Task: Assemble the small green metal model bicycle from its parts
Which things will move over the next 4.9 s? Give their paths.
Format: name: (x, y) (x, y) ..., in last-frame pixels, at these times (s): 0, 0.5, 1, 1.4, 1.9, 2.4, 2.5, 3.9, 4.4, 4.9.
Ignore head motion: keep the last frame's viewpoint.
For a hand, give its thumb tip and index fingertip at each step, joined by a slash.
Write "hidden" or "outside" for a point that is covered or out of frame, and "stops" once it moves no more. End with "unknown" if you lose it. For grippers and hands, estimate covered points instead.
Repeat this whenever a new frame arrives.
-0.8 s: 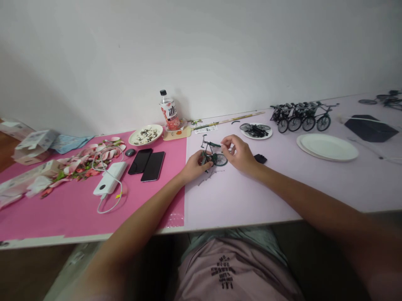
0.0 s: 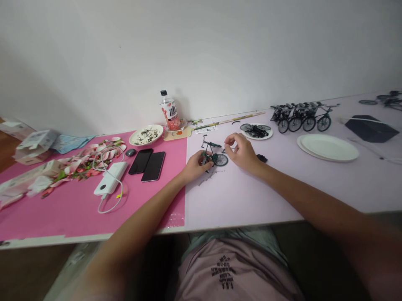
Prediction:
small green metal model bicycle: (210, 153) (210, 153) (210, 153) (209, 152) (210, 152) (209, 153) (208, 153) (198, 145) (198, 145) (203, 145)
left hand: (213, 163)/(211, 156) (212, 164)/(211, 155) (212, 162)/(211, 155) (212, 162)/(210, 155) (213, 163)/(211, 155) (213, 163)/(212, 155) (213, 162)/(211, 155) (207, 156)/(201, 148) (206, 152)/(202, 147) (208, 154)/(207, 147)
right hand: (226, 146)/(225, 146) (213, 178)/(210, 175) (210, 177)/(208, 179) (210, 174)/(209, 175) (217, 152)/(220, 155) (215, 152)/(218, 153) (214, 154)/(215, 152) (211, 163)/(211, 164) stops

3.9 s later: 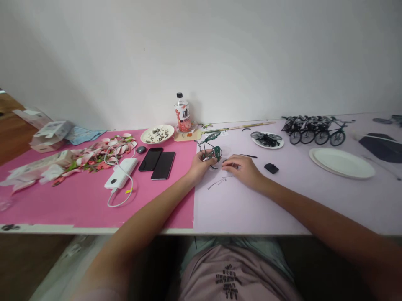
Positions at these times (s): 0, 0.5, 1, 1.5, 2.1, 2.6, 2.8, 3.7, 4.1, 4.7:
left hand: (218, 159)/(212, 151) (217, 156)/(212, 150) (219, 158)/(218, 151) (219, 157)/(221, 152) (221, 157)/(221, 152) (221, 156)/(221, 152) (222, 157)/(220, 153) (218, 155)/(212, 148) stops
right hand: (222, 167)/(221, 168) (224, 166)/(222, 164) (221, 168)/(221, 165) (219, 168)/(219, 166) (219, 169)/(223, 164) (221, 166)/(221, 161) (223, 164)/(223, 161) (250, 140)/(250, 139) (218, 178)/(217, 179) (212, 186)/(215, 188)

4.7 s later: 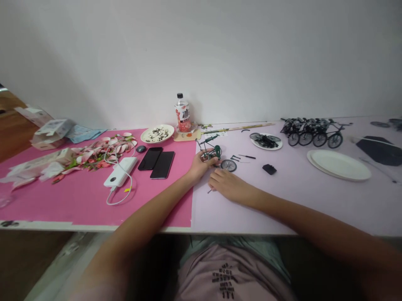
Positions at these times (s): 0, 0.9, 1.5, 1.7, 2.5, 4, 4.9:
left hand: (219, 158)/(212, 150) (219, 159)/(214, 151) (220, 160)/(214, 151) (220, 160)/(214, 151) (222, 162)/(216, 153) (223, 166)/(216, 154) (222, 167)/(218, 153)
right hand: (211, 186)/(213, 188) (218, 174)/(220, 177) (222, 167)/(216, 164) (224, 161)/(218, 158) (224, 162)/(223, 165) (223, 165)/(224, 169) (220, 163)/(228, 168)

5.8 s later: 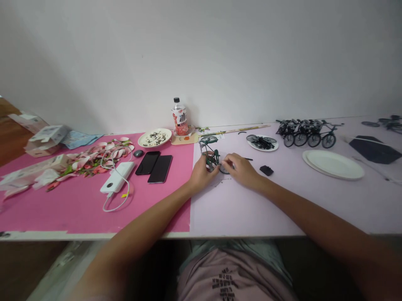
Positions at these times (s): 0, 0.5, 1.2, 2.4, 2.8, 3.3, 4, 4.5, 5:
right hand: (223, 163)/(226, 168) (222, 162)/(228, 170) (222, 164)/(226, 170) (222, 159)/(223, 161) (224, 159)/(226, 161) (221, 163)/(222, 167) (221, 164)/(219, 165) (220, 165)/(218, 166) (220, 165)/(222, 159)

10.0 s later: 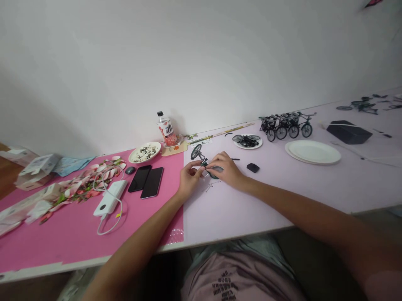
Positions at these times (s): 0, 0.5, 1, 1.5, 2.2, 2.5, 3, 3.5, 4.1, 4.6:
left hand: (206, 167)/(202, 163) (203, 164)/(203, 163) (205, 166)/(201, 162) (203, 164)/(199, 162) (201, 161)/(197, 160) (199, 160)/(194, 160) (198, 159)/(193, 159) (200, 160)/(195, 160) (207, 164)/(201, 162) (209, 165)/(202, 162)
right hand: (207, 170)/(205, 170) (208, 172)/(205, 173) (208, 171)/(205, 173) (208, 169)/(206, 169) (210, 168)/(208, 171) (207, 173)/(208, 168) (204, 176)/(208, 171) (205, 174)/(211, 173) (209, 168)/(210, 173) (211, 168)/(215, 174)

